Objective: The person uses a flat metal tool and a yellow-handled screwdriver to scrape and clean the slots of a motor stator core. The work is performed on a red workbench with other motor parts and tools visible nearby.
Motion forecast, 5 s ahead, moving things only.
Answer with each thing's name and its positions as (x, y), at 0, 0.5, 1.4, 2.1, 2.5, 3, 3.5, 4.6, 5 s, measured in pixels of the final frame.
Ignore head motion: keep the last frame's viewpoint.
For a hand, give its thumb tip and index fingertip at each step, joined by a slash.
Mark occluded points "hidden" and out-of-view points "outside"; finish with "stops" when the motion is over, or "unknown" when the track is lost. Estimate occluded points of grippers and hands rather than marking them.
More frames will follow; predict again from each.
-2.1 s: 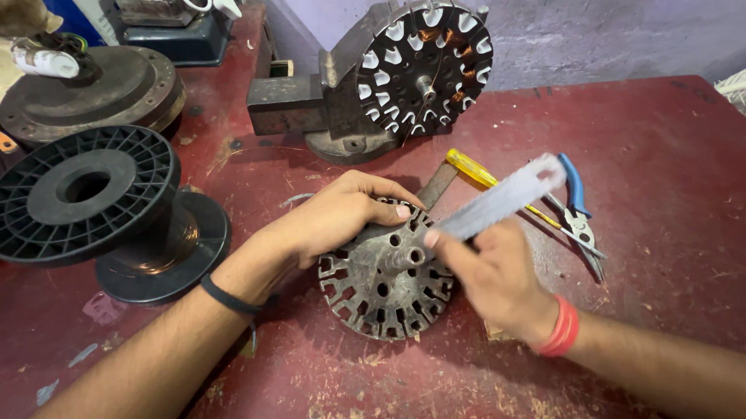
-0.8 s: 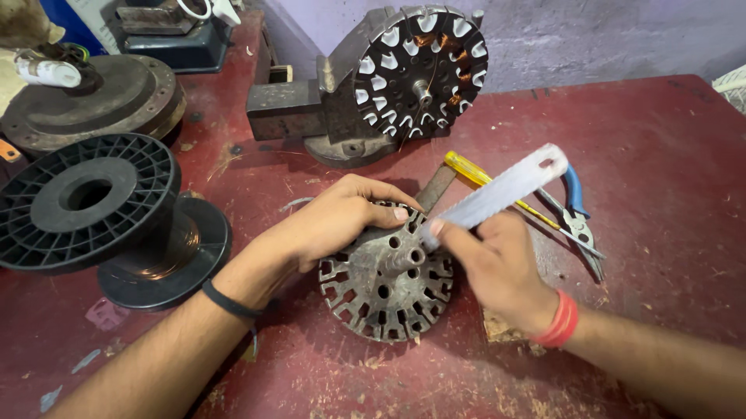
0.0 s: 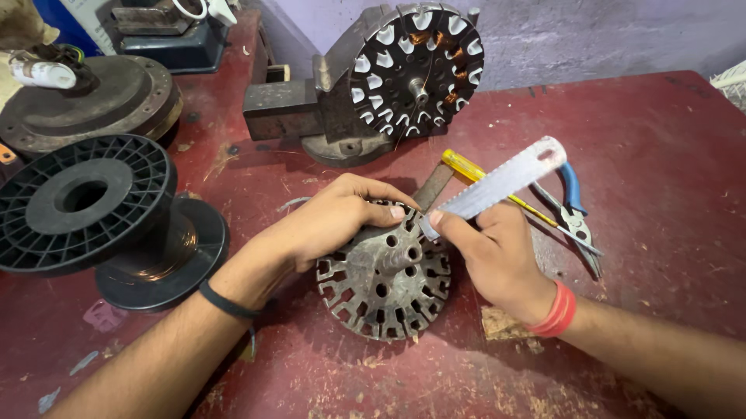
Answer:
flat silver hacksaw blade: (493, 187) (493, 201) (490, 202) (490, 201) (552, 145) (507, 146) (480, 215) (470, 243) (470, 243)
yellow-handled screwdriver: (520, 201) (520, 201) (520, 201) (520, 201) (520, 201) (520, 201) (520, 201) (512, 146) (567, 177)
right hand: (432, 226)/(430, 244) (436, 231)/(431, 245) (432, 231)/(426, 247) (429, 235)/(422, 249) (494, 174)/(499, 165) (482, 192)/(513, 158) (483, 219)/(505, 216) (465, 207)/(475, 161) (488, 199)/(494, 183)

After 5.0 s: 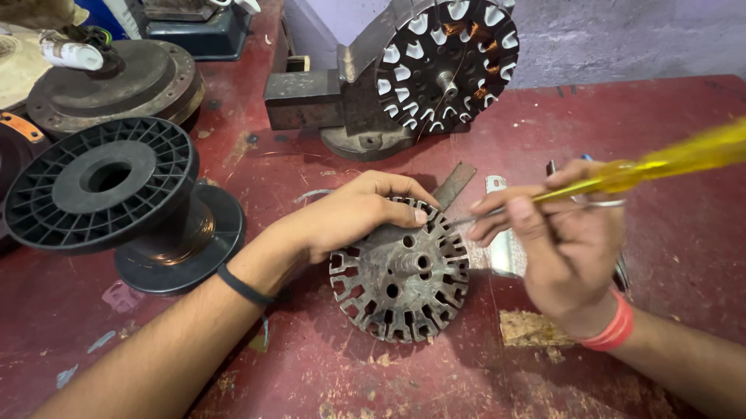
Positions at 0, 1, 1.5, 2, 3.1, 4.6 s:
yellow-handled screwdriver: (612, 178) (549, 150) (559, 145) (560, 146) (555, 161) (527, 331)
right hand: (519, 199)/(527, 182) (455, 218)/(483, 184) (460, 213)/(488, 183) (458, 211)/(486, 181) (452, 215)/(480, 185) (434, 273)/(445, 270)

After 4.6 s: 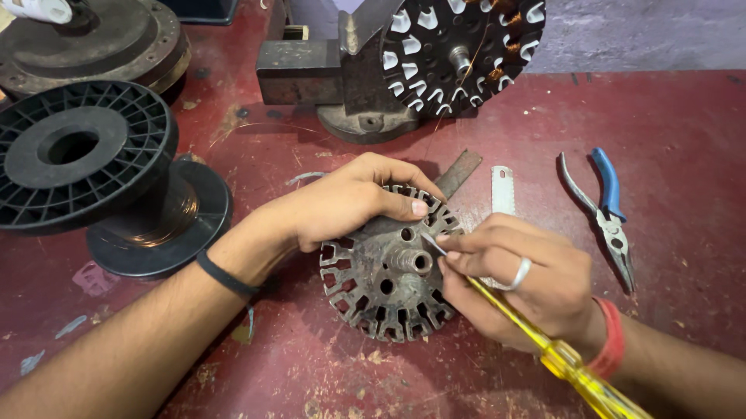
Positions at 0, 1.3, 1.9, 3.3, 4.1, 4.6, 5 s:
yellow-handled screwdriver: (559, 357) (550, 385) (566, 347) (556, 368) (562, 356) (571, 339) (570, 370)
right hand: (437, 269)/(450, 266) (450, 264)/(467, 272) (455, 258)/(470, 266) (451, 262)/(466, 270) (453, 263)/(476, 269) (457, 261)/(475, 266) (461, 264)/(476, 265)

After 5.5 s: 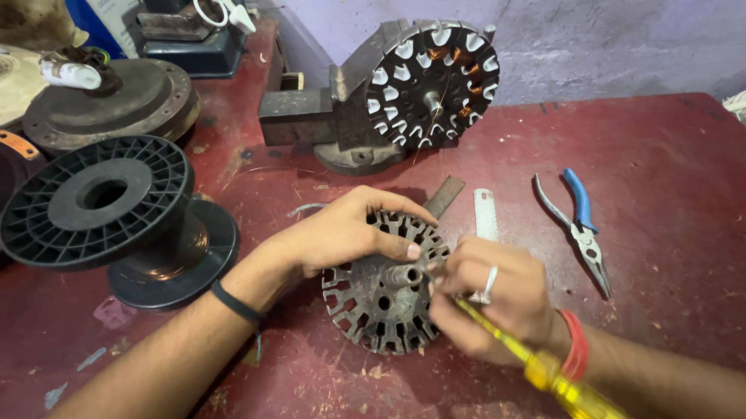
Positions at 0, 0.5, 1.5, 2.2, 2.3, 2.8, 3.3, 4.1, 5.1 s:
bare slotted metal stator core: (388, 283) (389, 283) (392, 282) (411, 284) (411, 283) (408, 278) (404, 286) stops
yellow-handled screwdriver: (543, 370) (547, 352) (598, 228) (583, 218) (588, 192) (583, 158) (496, 139) (501, 138) (489, 155)
left hand: (417, 256)/(435, 228) (413, 258)/(434, 230) (416, 256)/(430, 222) (443, 316)/(452, 214) (437, 298)/(433, 211) (412, 281)/(433, 226) (443, 316)/(438, 227) (438, 317)/(444, 223) (437, 319)/(440, 240)
right hand: (442, 277)/(456, 282) (447, 266)/(458, 269) (498, 198)/(486, 205) (484, 203)/(460, 195) (485, 200)/(462, 204) (487, 202)/(468, 213) (459, 213)/(454, 226) (457, 217)/(454, 228) (455, 237)/(449, 242)

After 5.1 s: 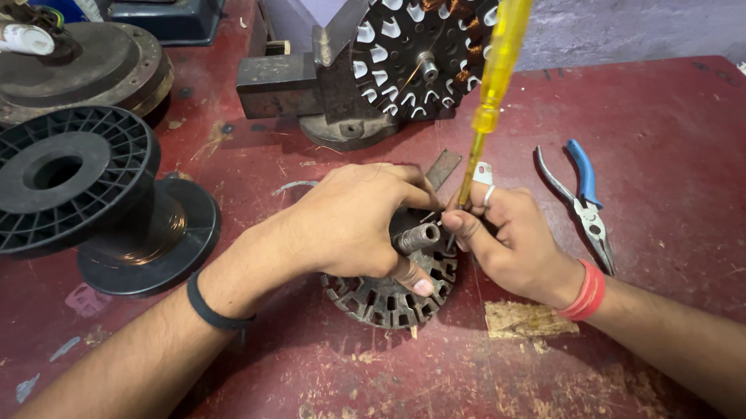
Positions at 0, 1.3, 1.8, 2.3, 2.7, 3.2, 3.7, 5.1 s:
flat silver hacksaw blade: (483, 177) (483, 177) (483, 177) (486, 213) (494, 227) (476, 182) (470, 184) (526, 176)
yellow-handled screwdriver: (485, 121) (540, 137) (510, 169) stops
left hand: (425, 300)/(431, 216) (410, 299)/(430, 209) (409, 294)/(434, 209) (408, 302)/(439, 210) (413, 302)/(444, 213) (422, 309)/(438, 216) (415, 304)/(437, 229) (413, 279)/(432, 235)
right hand: (447, 213)/(441, 218) (551, 179)/(570, 207) (484, 239)/(521, 235) (526, 248)/(516, 206) (523, 251)/(522, 240) (469, 232)/(459, 220) (461, 237)/(454, 232) (512, 186)/(472, 197)

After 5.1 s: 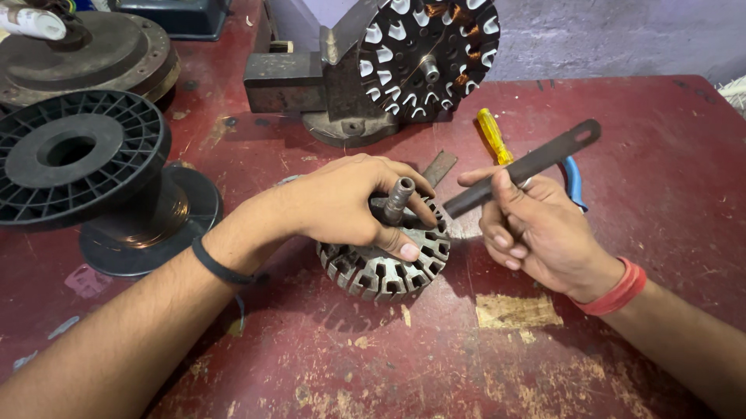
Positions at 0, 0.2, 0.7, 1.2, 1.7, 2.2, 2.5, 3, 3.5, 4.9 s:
flat silver hacksaw blade: (522, 169) (531, 202) (513, 193) (489, 175) (490, 175) (464, 178) (468, 184) (463, 199) (463, 203) (465, 210)
left hand: (412, 265)/(431, 225) (412, 266)/(429, 225) (410, 266)/(430, 227) (408, 271)/(427, 233) (415, 259)/(423, 232) (413, 263)/(420, 236) (412, 271)/(420, 241) (410, 282)/(421, 252) stops
right hand: (509, 180)/(471, 189) (490, 198)/(479, 195) (487, 211)/(463, 193) (459, 233)/(450, 217) (471, 222)/(451, 223) (450, 233)/(439, 223) (449, 237)/(437, 228) (445, 250)/(440, 242) (448, 254)/(442, 244) (451, 254)/(439, 245)

